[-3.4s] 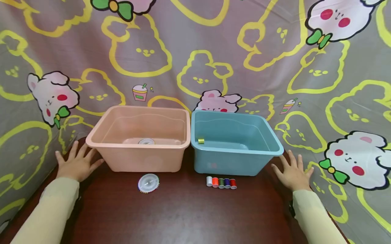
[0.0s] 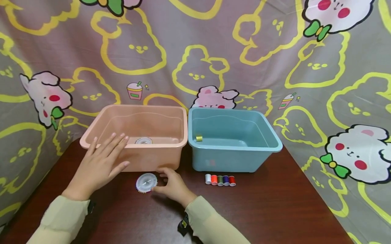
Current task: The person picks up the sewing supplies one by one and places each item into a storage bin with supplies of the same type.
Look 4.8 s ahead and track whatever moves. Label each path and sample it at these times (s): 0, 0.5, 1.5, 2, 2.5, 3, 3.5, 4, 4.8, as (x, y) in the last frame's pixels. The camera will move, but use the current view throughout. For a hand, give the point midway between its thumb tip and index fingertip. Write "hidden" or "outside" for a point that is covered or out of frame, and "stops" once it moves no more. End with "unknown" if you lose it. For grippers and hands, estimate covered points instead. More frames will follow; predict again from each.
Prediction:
round white pin wheel: (147, 183) (146, 183) (144, 185) (144, 188) (145, 188) (151, 184) (154, 181) (151, 194) (159, 198)
right hand: (153, 181) (148, 183) (145, 185) (146, 189) (147, 190) (152, 184) (155, 181) (156, 186) (164, 189)

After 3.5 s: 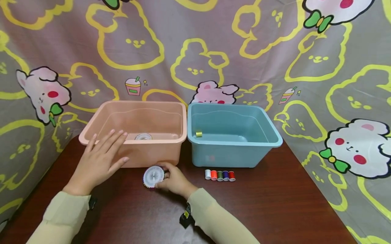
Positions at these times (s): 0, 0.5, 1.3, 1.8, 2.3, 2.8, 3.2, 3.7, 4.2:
round white pin wheel: (153, 177) (150, 190) (158, 194) (157, 188) (162, 176) (163, 169) (163, 164) (159, 149) (154, 130)
right hand: (155, 177) (156, 182) (164, 185) (163, 181) (169, 170) (172, 165) (171, 159) (168, 144) (164, 127)

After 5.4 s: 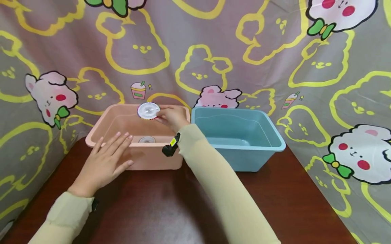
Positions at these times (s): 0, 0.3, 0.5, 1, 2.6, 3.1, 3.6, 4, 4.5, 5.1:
round white pin wheel: (148, 110) (151, 112) (152, 115) (154, 115) hidden hidden (166, 140) stops
right hand: (156, 110) (158, 111) (159, 115) (161, 116) unknown

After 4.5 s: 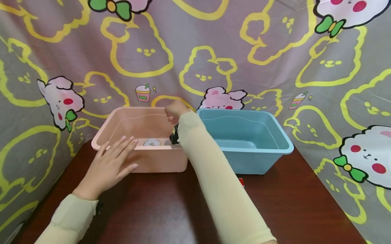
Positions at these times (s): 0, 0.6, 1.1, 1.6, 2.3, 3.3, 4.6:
left hand: (137, 153) (136, 152) (136, 153) (136, 152) (138, 152) (178, 152) (201, 152)
right hand: (166, 113) (160, 112) (162, 118) (168, 135) (201, 156) (219, 170) (216, 176)

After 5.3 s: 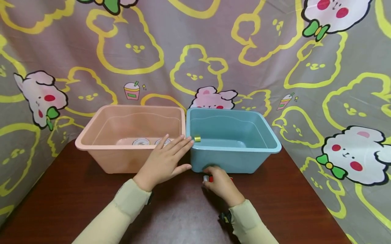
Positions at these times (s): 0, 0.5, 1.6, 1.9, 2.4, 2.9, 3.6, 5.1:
white thread spool: (206, 178) (204, 179) (201, 178) (203, 176) (204, 174) (209, 162) (214, 141) (210, 117)
right hand: (204, 178) (203, 180) (199, 177) (201, 175) (203, 174) (208, 162) (213, 140) (209, 117)

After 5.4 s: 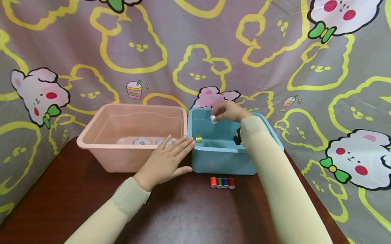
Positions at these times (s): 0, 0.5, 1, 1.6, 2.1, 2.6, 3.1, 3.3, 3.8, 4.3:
white thread spool: (213, 119) (214, 130) (213, 133) (207, 144) stops
right hand: (212, 119) (213, 130) (212, 133) (212, 132) (212, 128) (213, 124) (211, 123) (213, 123) (221, 130) (221, 151)

